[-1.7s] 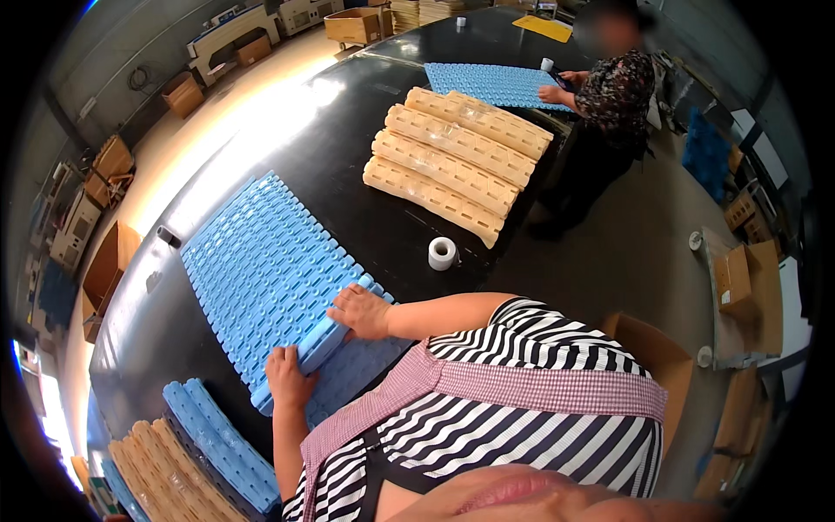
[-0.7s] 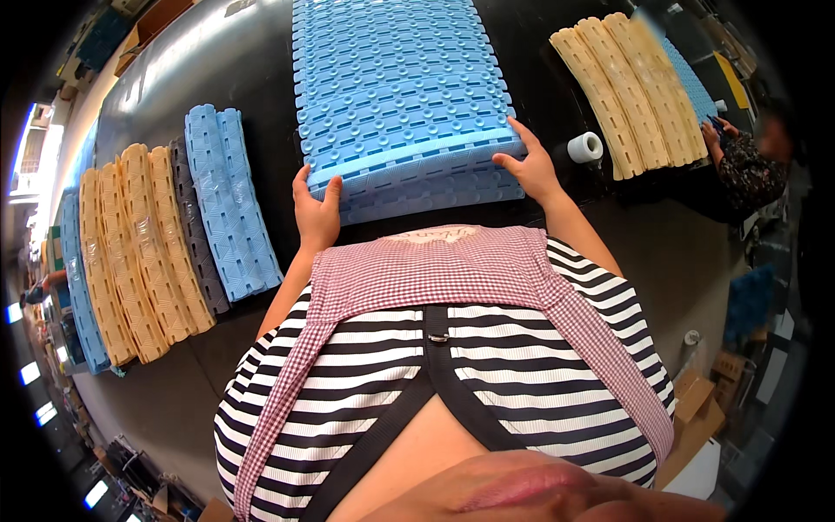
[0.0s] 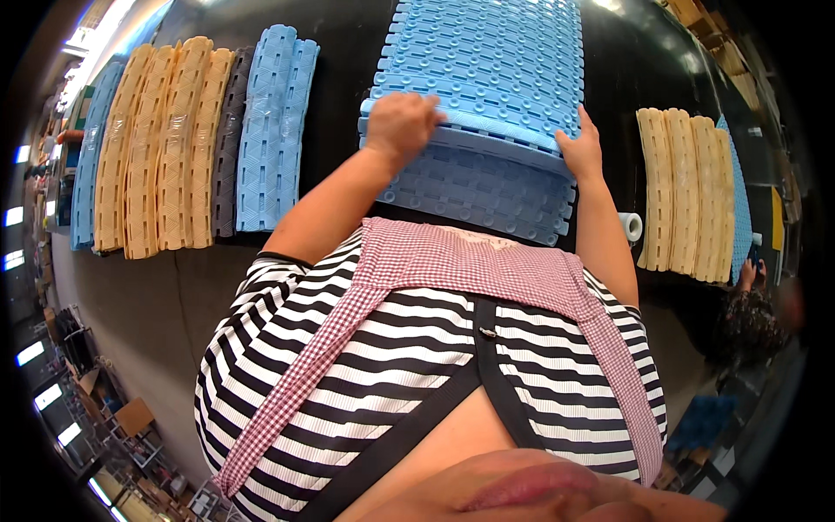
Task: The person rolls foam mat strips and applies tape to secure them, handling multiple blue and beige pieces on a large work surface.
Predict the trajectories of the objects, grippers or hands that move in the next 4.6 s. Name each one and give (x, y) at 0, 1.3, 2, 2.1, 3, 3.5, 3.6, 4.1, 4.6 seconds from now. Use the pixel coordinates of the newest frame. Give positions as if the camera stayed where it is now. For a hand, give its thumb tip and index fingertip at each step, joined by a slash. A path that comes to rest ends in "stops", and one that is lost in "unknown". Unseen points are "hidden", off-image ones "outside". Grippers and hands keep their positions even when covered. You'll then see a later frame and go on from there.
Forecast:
blue perforated foam mat: (472, 133) (477, 169) (480, 167) (482, 168) (486, 173) (485, 188) (481, 186) (479, 181) (475, 195)
roll of clear tape: (629, 227) (629, 227) (619, 216) (625, 209) (509, 158) (477, 226) (469, 224) (467, 223) (477, 236)
left hand: (443, 123)/(434, 105) (466, 188)/(502, 160) (454, 182)/(494, 154) (455, 182)/(495, 153) (504, 168)/(513, 162) (472, 162)/(473, 159) (471, 164)/(471, 161) (480, 151)/(465, 145) (482, 178)/(487, 179)
right hand: (558, 129)/(581, 108) (499, 201)/(512, 156) (628, 212)/(624, 208) (637, 204)/(632, 197) (482, 156)/(488, 149) (454, 233)/(513, 150) (451, 238)/(501, 155) (461, 226)/(478, 177) (467, 240)/(486, 191)

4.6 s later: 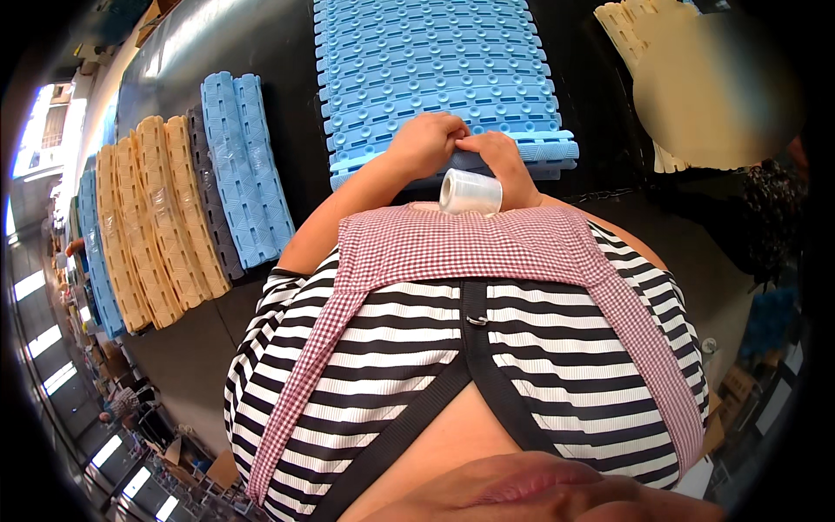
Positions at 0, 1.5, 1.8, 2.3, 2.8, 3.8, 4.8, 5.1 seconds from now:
blue perforated foam mat: (453, 153) (457, 165) (454, 154) (433, 96) (422, 42) (421, 52) (430, 2) (418, 7)
roll of clear tape: (471, 193) (479, 200) (470, 192) (453, 82) (426, 31) (440, 52) (452, 71) (596, 133)
left hand: (455, 133)/(462, 132) (458, 158)/(460, 148) (443, 134)/(448, 125) (426, 127)/(420, 76) (403, 49)/(401, 31) (402, 51)/(401, 38) (402, 21)/outside (398, 26)/outside
right hand: (461, 201)/(460, 145) (461, 211)/(467, 176) (458, 189)/(462, 159) (446, 86)/(441, 69) (421, 39)/(416, 28) (433, 57)/(426, 42) (440, 84)/(434, 80) (604, 141)/(601, 134)

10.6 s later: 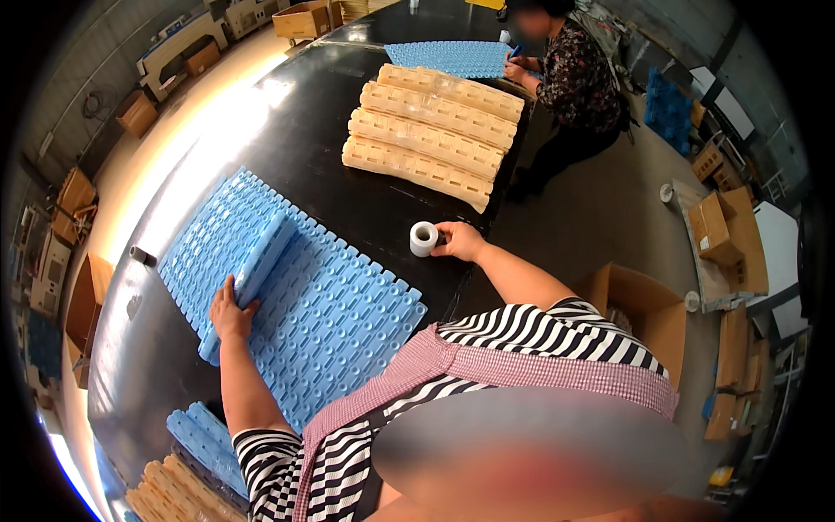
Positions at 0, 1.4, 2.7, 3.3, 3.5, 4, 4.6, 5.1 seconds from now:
blue perforated foam mat: hidden (251, 276) (266, 322) (224, 497) stops
right hand: (433, 257)/(430, 234) (433, 256)/(430, 234) (439, 239)/(437, 224) (436, 233)/(433, 222) (443, 235)/(439, 213) (421, 310)/(405, 281) (366, 285)/(369, 258) (387, 272)/(383, 240)

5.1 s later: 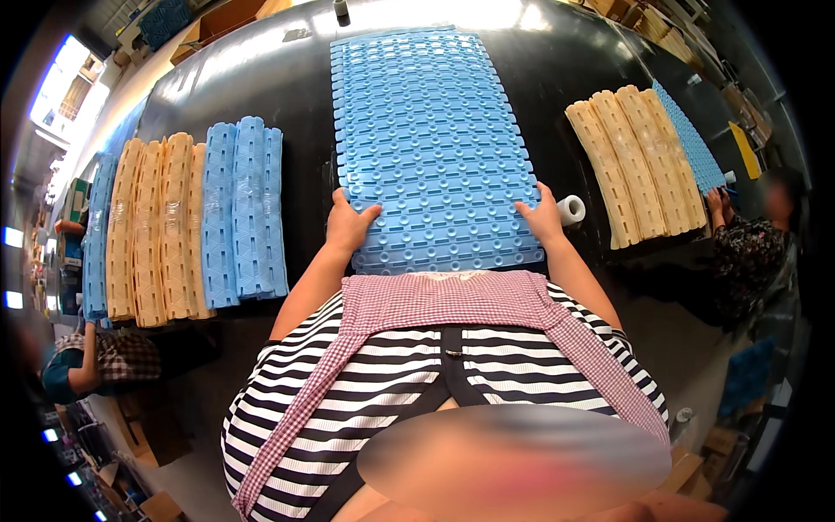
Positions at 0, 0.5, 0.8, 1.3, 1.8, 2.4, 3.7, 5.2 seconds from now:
blue perforated foam mat: (428, 144) (418, 149) (419, 149) (420, 148) (427, 149) (427, 160) (430, 173) (426, 136)
left hand: (378, 208)/(346, 192) (358, 218)/(328, 191) (359, 258)/(339, 231) (350, 259)/(328, 246) (360, 262)/(357, 247) (412, 227)/(411, 203) (406, 234)/(400, 228) (427, 135)/(414, 117)
right hand: (517, 205)/(537, 184) (511, 224)/(528, 206) (502, 242)/(518, 217) (502, 265)/(512, 229) (515, 245)/(520, 237) (504, 189)/(509, 183) (501, 231)/(501, 221) (467, 170)/(471, 143)

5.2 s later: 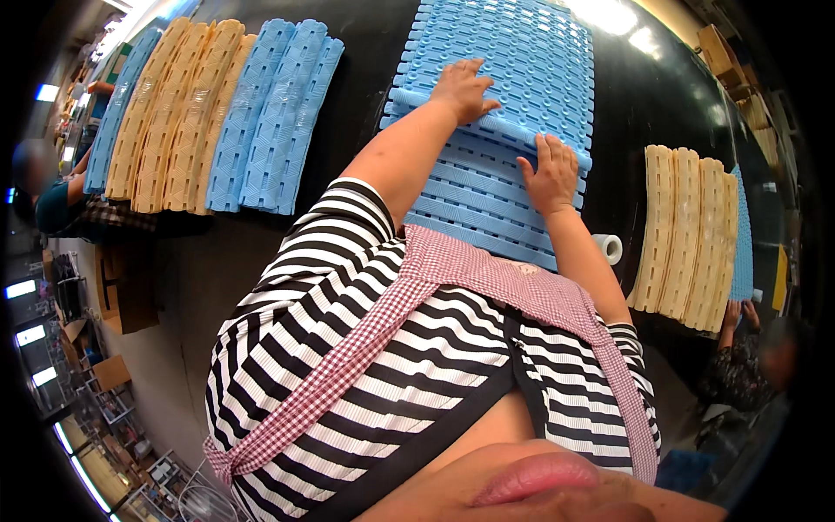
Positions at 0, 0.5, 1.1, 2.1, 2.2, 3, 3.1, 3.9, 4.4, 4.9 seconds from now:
blue perforated foam mat: (496, 104) (502, 94) (482, 149) (505, 100) (506, 101) (482, 170) (482, 168) (502, 125) (487, 178) (487, 178)
left hand: (498, 105)/(491, 81) (477, 121)/(484, 92) (476, 190)/(479, 168) (496, 126)/(509, 95) (496, 127)/(509, 98) (402, 161)/(383, 138) (404, 152)/(386, 126) (482, 142)/(499, 104) (468, 198)/(488, 161) (481, 204)/(491, 155)
right hand: (524, 158)/(539, 135) (526, 133)/(538, 121) (524, 202)/(538, 186) (535, 132)/(537, 104) (536, 134)/(538, 106) (550, 215)/(573, 197) (553, 206)/(576, 188) (533, 154)/(540, 121) (524, 214)/(530, 176) (518, 219)/(533, 169)

